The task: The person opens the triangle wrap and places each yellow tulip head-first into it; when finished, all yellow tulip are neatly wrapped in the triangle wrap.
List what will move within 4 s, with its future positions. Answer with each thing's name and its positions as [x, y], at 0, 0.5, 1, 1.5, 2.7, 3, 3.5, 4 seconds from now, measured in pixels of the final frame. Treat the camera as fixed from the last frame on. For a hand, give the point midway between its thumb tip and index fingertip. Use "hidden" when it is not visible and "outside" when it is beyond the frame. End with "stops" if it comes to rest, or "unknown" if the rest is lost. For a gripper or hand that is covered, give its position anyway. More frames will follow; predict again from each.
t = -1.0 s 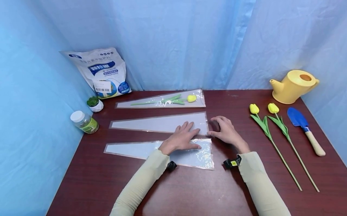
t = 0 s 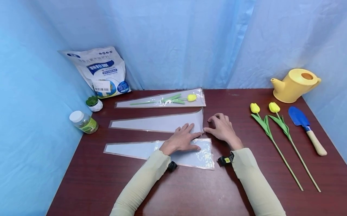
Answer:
left hand: [204, 140] [203, 136] [201, 118] [200, 121] [199, 123] [200, 123] [199, 121] [198, 120]
right hand: [209, 124] [206, 118] [207, 116] [206, 114] [202, 117] [201, 116] [203, 116] [206, 119]

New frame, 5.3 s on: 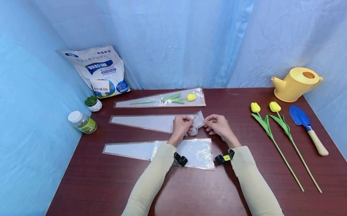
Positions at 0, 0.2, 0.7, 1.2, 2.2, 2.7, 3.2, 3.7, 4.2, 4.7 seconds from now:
yellow tulip with green stem: [273, 139] [273, 139] [273, 139] [273, 139] [273, 139] [273, 139] [273, 143] [271, 140] [269, 137] [265, 131]
right hand: [207, 121] [207, 120] [227, 114] [255, 114] [276, 138] [276, 147] [276, 147] [272, 144] [269, 140] [264, 135]

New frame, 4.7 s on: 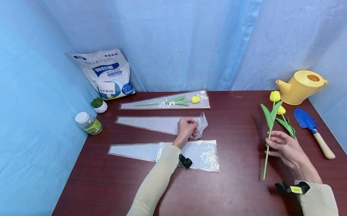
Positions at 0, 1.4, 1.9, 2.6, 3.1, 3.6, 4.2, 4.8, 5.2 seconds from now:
yellow tulip with green stem: [270, 133] [269, 121] [268, 119] [253, 116] [248, 116] [248, 114] [236, 113] [231, 114] [229, 115]
right hand: [269, 137] [263, 121] [261, 117] [247, 114] [240, 114] [240, 113] [232, 111] [231, 111] [236, 109]

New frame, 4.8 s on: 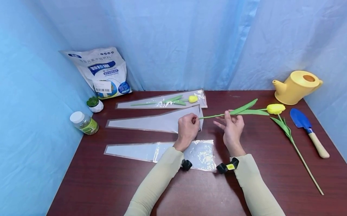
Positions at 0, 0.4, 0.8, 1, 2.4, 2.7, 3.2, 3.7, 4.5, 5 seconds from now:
yellow tulip with green stem: [228, 114] [226, 115] [218, 116] [219, 116] [205, 118] [202, 118] [201, 119] [197, 119] [193, 120] [188, 120]
right hand: [229, 111] [233, 109] [230, 109] [231, 109] [221, 113] [219, 113] [222, 113] [223, 114] [220, 115] [215, 116]

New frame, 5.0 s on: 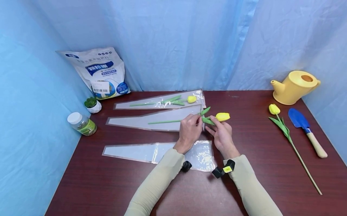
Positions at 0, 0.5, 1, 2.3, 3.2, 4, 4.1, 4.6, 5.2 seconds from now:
clear triangular flower wrap: [157, 121] [158, 121] [162, 121] [167, 121] [166, 121] [166, 122] [166, 122] [165, 122] [163, 121]
yellow tulip with green stem: [187, 121] [184, 121] [186, 121] [191, 118] [189, 119] [182, 121] [182, 121] [172, 122] [164, 124]
left hand: [203, 116] [206, 117] [205, 115] [189, 118] [187, 115] stops
right hand: [213, 116] [211, 117] [213, 116] [219, 113] [225, 111] [224, 114] [223, 114] [219, 112] [212, 114]

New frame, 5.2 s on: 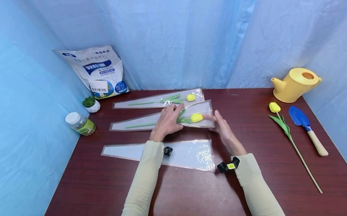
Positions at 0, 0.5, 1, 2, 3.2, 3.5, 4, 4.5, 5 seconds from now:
left hand: [186, 114] [185, 116] [180, 115] [178, 110] [189, 142] [195, 151] [196, 158] [195, 156] [194, 152]
right hand: [211, 113] [208, 121] [208, 121] [213, 122] [215, 149] [214, 154] [213, 153] [213, 149] [209, 145]

